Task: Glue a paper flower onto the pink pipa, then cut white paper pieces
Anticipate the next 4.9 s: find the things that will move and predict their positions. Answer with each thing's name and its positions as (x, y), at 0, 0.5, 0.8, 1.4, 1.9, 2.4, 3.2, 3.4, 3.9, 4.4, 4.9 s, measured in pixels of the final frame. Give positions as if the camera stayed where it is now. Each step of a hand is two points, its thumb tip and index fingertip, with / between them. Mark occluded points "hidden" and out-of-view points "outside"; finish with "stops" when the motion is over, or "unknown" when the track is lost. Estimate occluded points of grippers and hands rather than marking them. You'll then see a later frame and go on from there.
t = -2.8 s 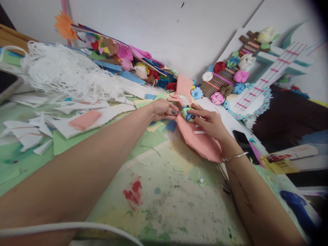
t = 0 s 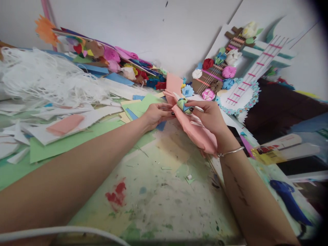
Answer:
pink paper pipa with a blue-green flower: (190, 123) (190, 124) (192, 123) (192, 120) (194, 121) (194, 123) (194, 125) (194, 124) (195, 125) (194, 125) (198, 122)
right hand: (193, 111)/(184, 106) (193, 110)/(184, 106) (194, 107)/(188, 100) (203, 102)/(195, 97) (199, 98)/(194, 106) (198, 100)/(193, 111) (196, 100)/(189, 111) (196, 101)/(189, 111) (196, 101)/(190, 111) (194, 102)/(187, 110) (216, 91)/(209, 102)

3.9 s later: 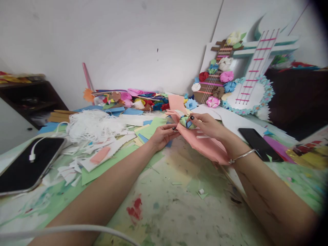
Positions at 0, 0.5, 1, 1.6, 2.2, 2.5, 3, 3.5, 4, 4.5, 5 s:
pink paper pipa with a blue-green flower: (195, 137) (195, 138) (199, 134) (198, 128) (201, 139) (203, 139) (202, 142) stops
left hand: (176, 130)/(177, 125) (176, 130)/(176, 126) (176, 130)/(178, 124) (194, 130)/(196, 132) (206, 143)/(202, 148) (207, 142)/(204, 149) (200, 147)/(197, 155) (200, 150)/(201, 151) (203, 151)/(204, 152) (202, 149)/(197, 150) (196, 145)/(191, 150)
right hand: (189, 118)/(188, 126) (188, 118)/(186, 125) (203, 105)/(202, 115) (214, 141)/(213, 139) (215, 155)/(212, 155) (215, 154)/(213, 156) (214, 158)/(208, 158) (210, 155)/(207, 153) (211, 155)/(205, 154) (206, 156)/(204, 154) (208, 153)/(207, 155)

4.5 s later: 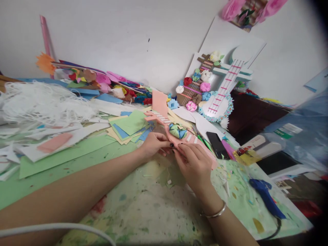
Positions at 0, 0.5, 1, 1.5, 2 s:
left hand: (175, 145)/(171, 146) (172, 141)/(167, 145) (175, 141)/(177, 142) (176, 146)/(172, 149) (175, 144)/(178, 144)
right hand: (178, 150)/(177, 148) (180, 148)/(179, 150) (181, 149)/(180, 151) (181, 150)/(181, 151) (185, 148)/(184, 149)

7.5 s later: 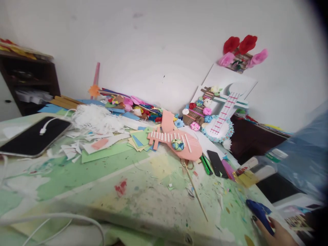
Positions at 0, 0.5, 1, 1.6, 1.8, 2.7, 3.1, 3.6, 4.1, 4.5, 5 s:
pink paper pipa with a blue-green flower: (177, 143) (177, 143) (177, 143) (177, 142) (175, 142) (179, 137) (186, 138) (188, 138) stops
blue hot glue gun: (260, 214) (242, 185) (219, 149) (203, 148) (198, 148) (201, 148) (208, 149) (209, 151) stops

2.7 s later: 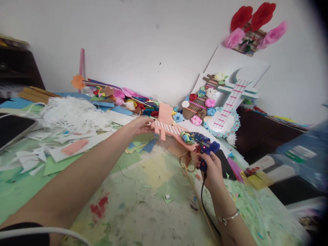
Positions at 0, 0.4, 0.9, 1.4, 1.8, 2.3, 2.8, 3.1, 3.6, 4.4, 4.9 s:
pink paper pipa with a blue-green flower: (178, 135) (188, 136) (190, 137) stops
blue hot glue gun: (206, 148) (217, 151) (217, 152) stops
left hand: (155, 122)/(156, 122) (165, 115)/(166, 115) (168, 114)/(169, 115) (168, 116)/(169, 116) (168, 117)/(170, 117) (169, 116)/(170, 116) (169, 117)/(170, 117) (169, 117)/(170, 117) (170, 118)/(172, 118) stops
right hand: (200, 153)/(199, 151) (208, 153)/(206, 158) (209, 156)/(210, 162) (208, 157)/(212, 166) (208, 158)/(212, 167) (209, 157)/(213, 168) (209, 157)/(213, 169) (210, 158)/(216, 170) (208, 159)/(213, 171) (209, 159)/(213, 167) (208, 159)/(208, 163)

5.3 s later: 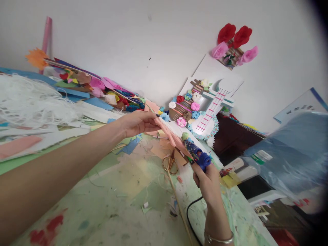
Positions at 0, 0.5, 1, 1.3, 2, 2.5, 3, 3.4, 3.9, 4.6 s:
blue hot glue gun: (201, 158) (201, 158) (200, 159) (201, 159) (200, 158) (205, 159) (229, 175) (227, 204) (234, 215) (234, 215)
left hand: (159, 116)/(159, 118) (159, 117)/(159, 118) (159, 117)/(159, 119) (159, 117)/(159, 119) (159, 118)/(160, 119) (157, 117)/(158, 118) (156, 117)/(155, 120) (151, 120)/(150, 121) (150, 120)/(149, 122) (148, 120)/(148, 120)
right hand: (192, 162)/(196, 173) (192, 163)/(197, 174) (192, 163)/(197, 173) (193, 163)/(197, 172) (192, 162)/(197, 173) (196, 164)/(194, 170) (222, 181)/(226, 180) (226, 208)/(229, 210) (184, 145)/(187, 133) (181, 144)/(178, 137)

